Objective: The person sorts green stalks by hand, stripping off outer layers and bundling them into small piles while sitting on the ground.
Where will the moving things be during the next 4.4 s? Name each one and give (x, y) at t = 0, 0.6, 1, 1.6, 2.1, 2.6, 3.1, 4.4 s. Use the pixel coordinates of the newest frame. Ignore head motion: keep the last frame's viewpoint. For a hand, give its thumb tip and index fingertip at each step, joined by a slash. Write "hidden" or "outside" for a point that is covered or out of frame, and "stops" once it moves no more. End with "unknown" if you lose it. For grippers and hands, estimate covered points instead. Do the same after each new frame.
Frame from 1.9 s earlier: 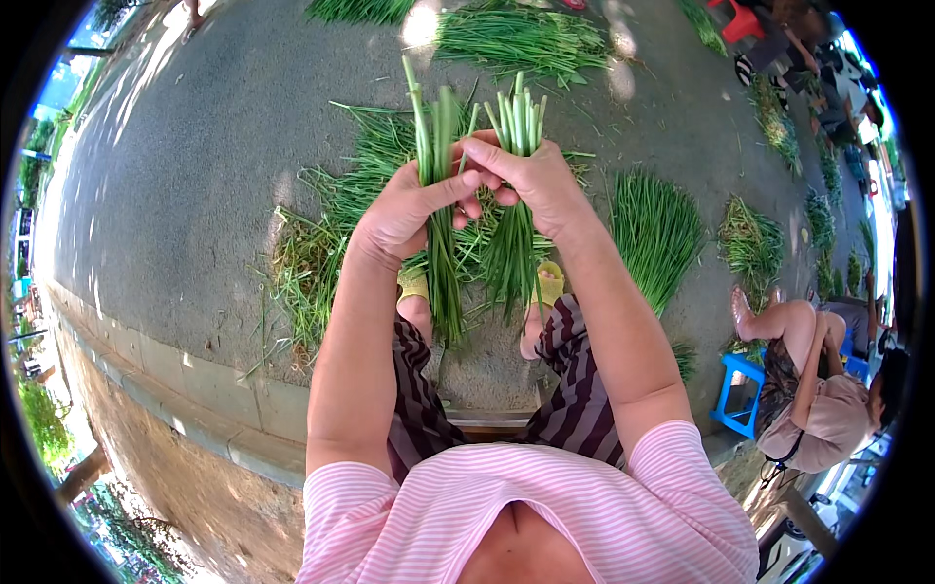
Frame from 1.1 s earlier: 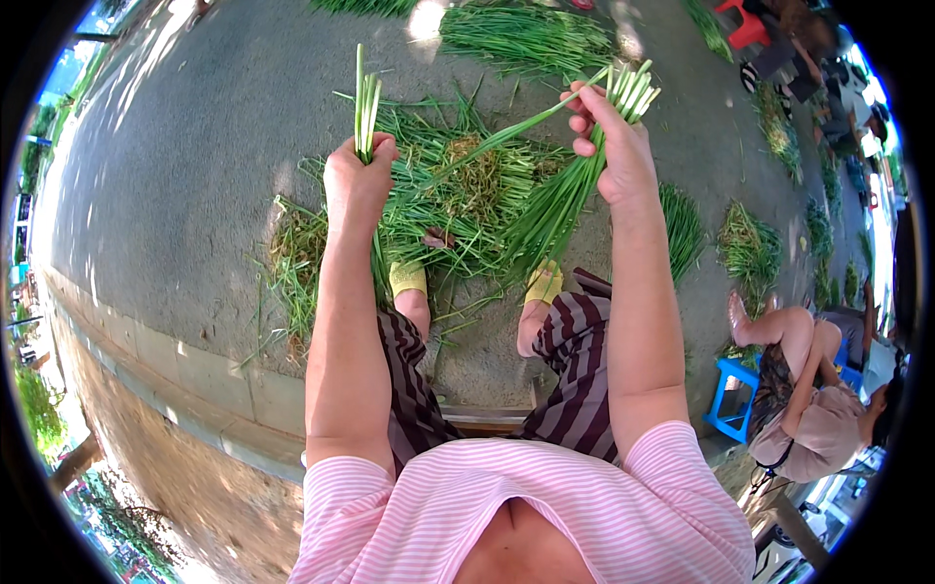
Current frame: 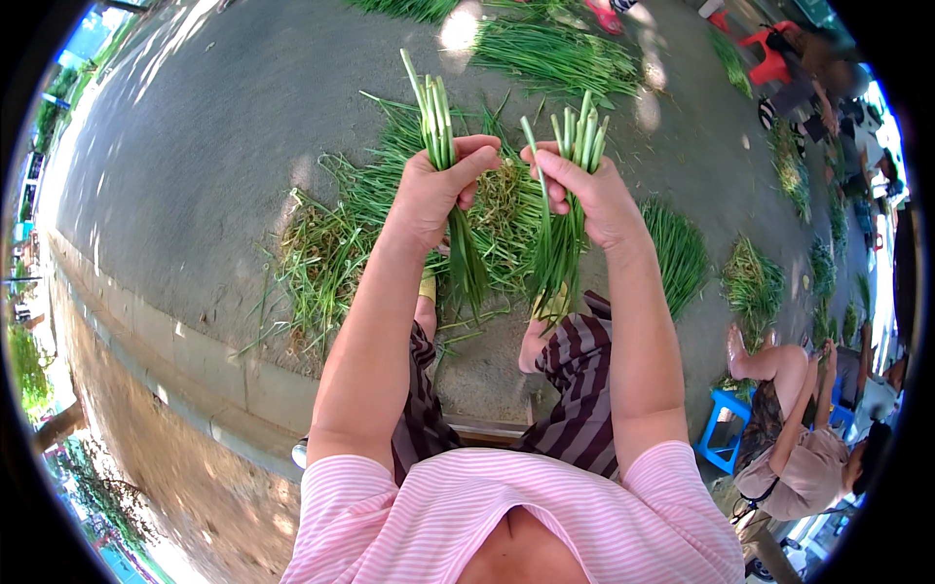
bunch of green stalks: (446, 175) (443, 174) (443, 175) (275, 154) (271, 171) (459, 207) (471, 202) (431, 176)
thick bunch of green stalks: (570, 201) (546, 205) (549, 204) (585, 195) (583, 200) (547, 188) (556, 201) (593, 192)
left hand: (491, 152)/(493, 146) (488, 144)/(496, 147) (486, 146)/(486, 151) (281, 159)/(263, 144) (276, 169)/(264, 157) (509, 184)/(514, 171) (524, 196)/(519, 170) (453, 140)/(464, 142)
right hand: (542, 156)/(529, 158) (515, 170)/(500, 173) (521, 161)/(507, 166) (574, 135)/(564, 136) (577, 131)/(562, 133) (531, 143)/(510, 152) (530, 143)/(518, 151) (584, 122)/(580, 128)

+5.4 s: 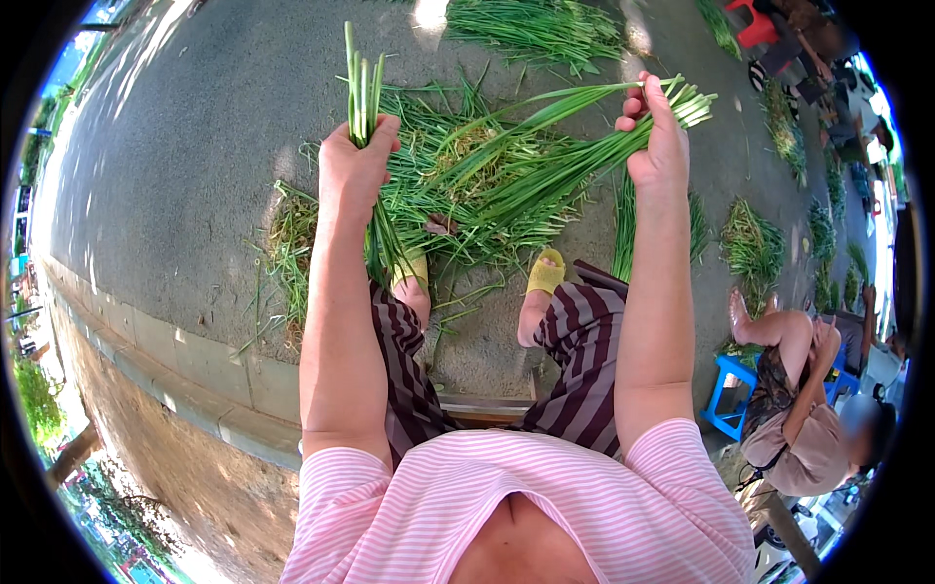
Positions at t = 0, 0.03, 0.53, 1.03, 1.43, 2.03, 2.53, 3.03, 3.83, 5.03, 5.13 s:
bunch of green stalks: (364, 146) (367, 146) (429, 156) (422, 154) (435, 166) (451, 170) (453, 171) (450, 168) (440, 164) (407, 152) (395, 153)
thick bunch of green stalks: (599, 155) (599, 155) (597, 156) (589, 154) (586, 154) (564, 158) (550, 162) (549, 168) (544, 173) (549, 174) (554, 174)
left hand: (398, 119)/(394, 127) (402, 122)/(397, 129) (462, 166)/(455, 162) (459, 153)/(452, 146) (477, 172)/(470, 164) (503, 169)/(497, 165) (506, 170)/(498, 166) (501, 164)/(495, 164) (487, 150)/(482, 153) (443, 121)/(444, 122) (429, 115)/(431, 116)
right hand: (653, 79)/(643, 79) (653, 79)/(642, 79) (640, 76)/(634, 81) (612, 72)/(606, 84) (593, 73)/(587, 85) (545, 87)/(540, 102) (508, 109)/(511, 118) (507, 118)/(512, 129) (492, 138)/(501, 137) (509, 123)/(514, 126) (525, 111)/(528, 114)

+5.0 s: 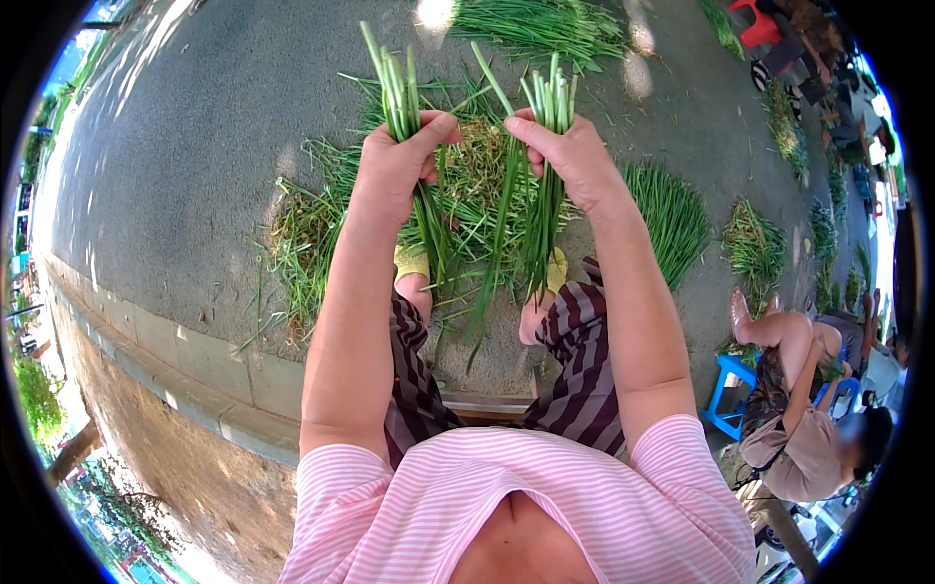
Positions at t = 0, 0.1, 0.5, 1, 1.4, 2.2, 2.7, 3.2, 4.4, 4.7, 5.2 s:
bunch of green stalks: (409, 149) (397, 150) (359, 156) (284, 142) (452, 163) (317, 155) (429, 162) (562, 341) (598, 303) (570, 272) (563, 284)
thick bunch of green stalks: (552, 172) (557, 172) (588, 164) (587, 163) (546, 177) (606, 156) (632, 171) (534, 249) (681, 210) (750, 204) (659, 253)
left hand: (446, 118)/(447, 120) (432, 112)/(434, 113) (374, 101)/(381, 102) (317, 132)/(310, 135) (500, 154)/(490, 147) (338, 104)/(340, 99) (478, 167)/(480, 174) (585, 348)/(592, 334) (602, 319)/(593, 312) (592, 288)/(583, 287) (578, 290)/(575, 282)
right hand: (512, 121)/(516, 123) (528, 109)/(531, 111) (589, 84)/(586, 86) (580, 89)/(567, 93) (529, 105)/(516, 113) (683, 97)/(661, 95) (712, 135)/(692, 132) (496, 256)/(505, 246) (693, 168)/(693, 187) (784, 189)/(774, 195) (655, 268)/(658, 262)

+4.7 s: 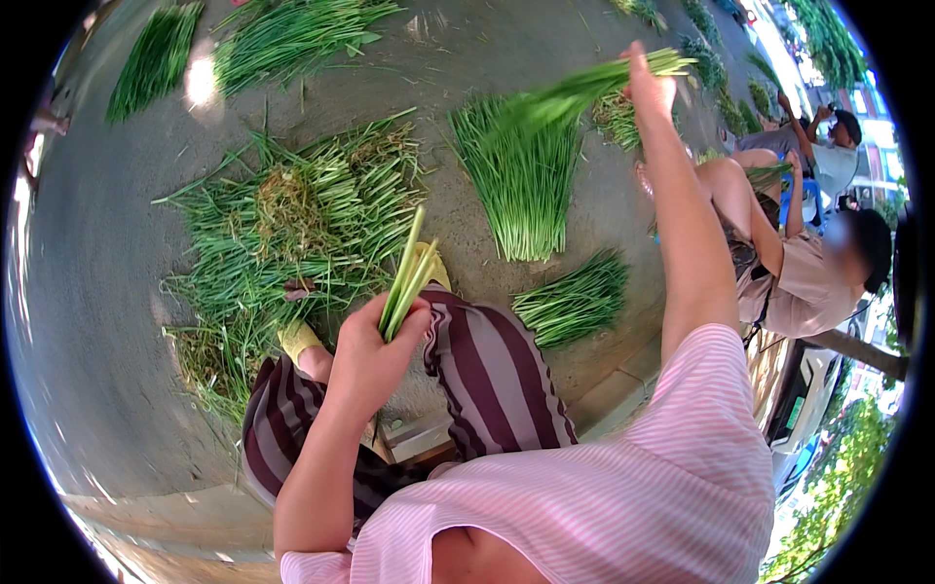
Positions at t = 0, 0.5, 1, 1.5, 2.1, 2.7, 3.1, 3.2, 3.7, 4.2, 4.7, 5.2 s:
bunch of green stalks: (394, 311) (395, 326) (371, 313) (375, 304) (366, 297) (337, 319) (192, 295) (173, 298) (128, 336) (139, 309) (211, 277) (204, 302)
thick bunch of green stalks: (596, 83) (527, 184) hidden hidden hidden hidden hidden hidden hidden hidden hidden hidden
small bunch of short green stalks: hidden hidden (624, 171) (571, 309) hidden hidden hidden hidden hidden hidden hidden hidden
a few thin green stalks: hidden hidden hidden hidden hidden (348, 272) (271, 193) (264, 152) (280, 119) (257, 158) (228, 226) (233, 257)
left hand: (426, 315)/(421, 314) (417, 322)/(411, 312) (397, 310)/(390, 304) (399, 304)/(390, 297) (403, 297)/(403, 295) (369, 296)/(397, 290) (193, 274)/(219, 257) (171, 280)/(193, 265) (126, 312)/(134, 294) (148, 294)/(151, 290) (236, 263)/(241, 258) (210, 261)/(227, 260)
right hand: (631, 45)/(621, 59) (531, 201)/(531, 193) (630, 205)/(632, 196) (550, 337)/(547, 329) (540, 334)/(536, 315) (329, 243)/(328, 241) (292, 47)/(284, 63) outside/(307, 12) (362, 34)/(351, 37) (322, 68)/(310, 73) (206, 195)/(209, 194) (205, 206)/(220, 199)

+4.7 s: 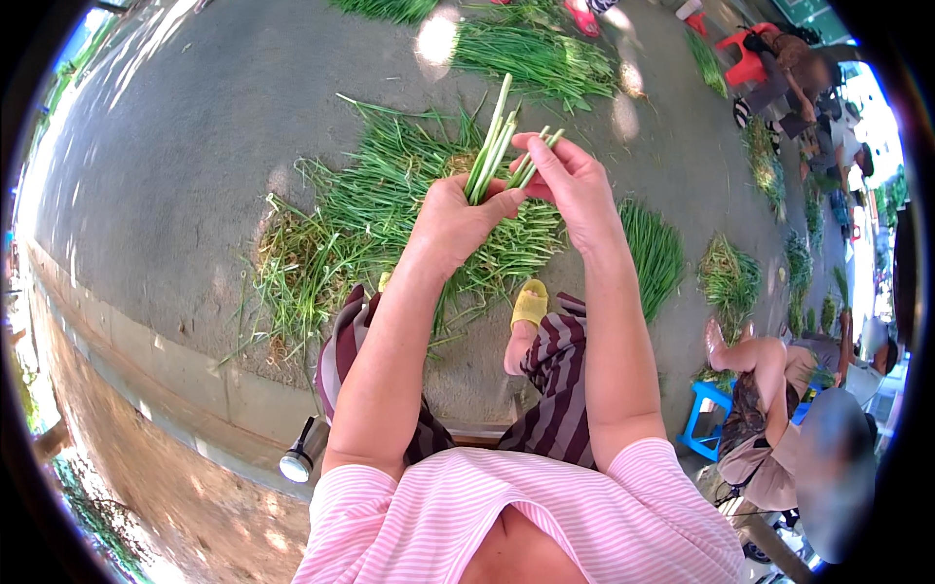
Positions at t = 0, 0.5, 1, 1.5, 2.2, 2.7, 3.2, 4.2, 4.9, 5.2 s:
bunch of green stalks: (476, 185) (460, 196) (447, 173) (444, 175) (402, 165) (459, 187) (472, 220) (413, 184) (465, 209) (474, 208)
a few thin green stalks: (526, 168) (517, 188) (536, 193) (542, 190) (589, 212) (601, 220) (581, 212) (602, 211) (581, 222) (579, 215)
left hand: (516, 193)/(508, 193) (500, 176)/(501, 185) (475, 164)/(482, 176) (471, 164)/(477, 169) (444, 161)/(437, 163) (498, 196)/(491, 195) (509, 192)/(523, 192) (448, 158)/(459, 165) (519, 200)/(513, 203) (523, 217)/(516, 213)
right hand: (539, 139)/(520, 138) (537, 145)/(532, 148) (551, 144)/(538, 144) (566, 137)/(549, 133) (625, 134)/(605, 127) (625, 136)/(603, 127) (613, 137)/(586, 131) (616, 134)/(603, 140) (584, 139)/(574, 150) (564, 144)/(556, 156)

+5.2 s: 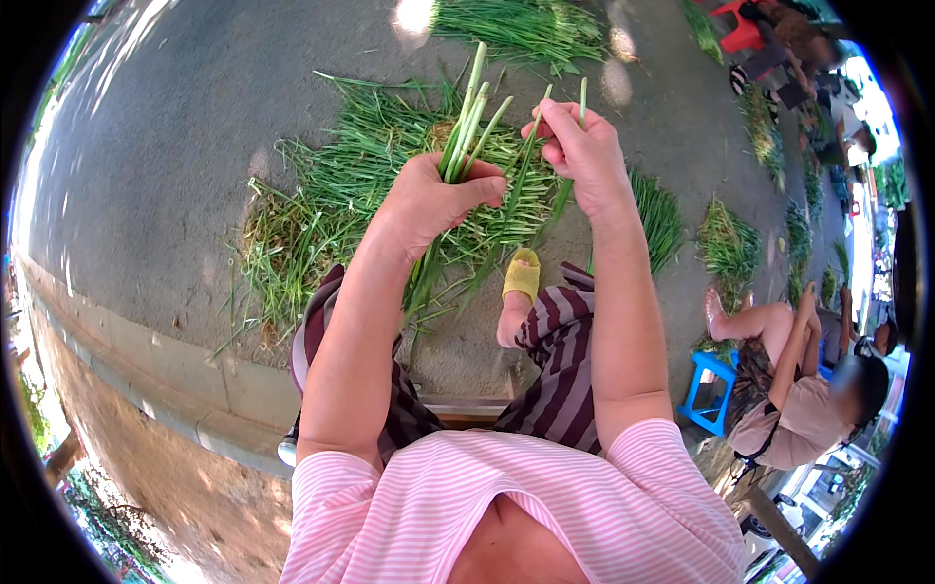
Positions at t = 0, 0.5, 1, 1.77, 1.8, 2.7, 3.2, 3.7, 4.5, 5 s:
bunch of green stalks: (450, 175) (435, 169) (436, 179) (396, 139) (388, 139) (309, 161) (419, 156) (416, 158) (417, 133) (416, 133)
a few thin green stalks: (567, 178) (561, 177) (551, 194) (542, 198) (540, 197) (545, 144) (520, 154) (505, 159) (509, 143) (509, 145)
left hand: (504, 183)/(497, 178) (486, 167)/(482, 167) (492, 166)/(486, 170) (417, 138)/(409, 142) (408, 140)/(399, 144) (374, 138)/(371, 132) (463, 108)/(460, 111) (458, 126)/(465, 129) (459, 108)/(459, 110) (459, 110)/(459, 109)
right hand: (548, 102)/(539, 116) (535, 111)/(530, 130) (531, 108)/(520, 122) (509, 119)/(496, 134) (505, 119)/(492, 134) (527, 100)/(508, 111) (479, 121)/(480, 120) (471, 134)/(462, 154) (476, 112)/(466, 127) (478, 112)/(472, 129)

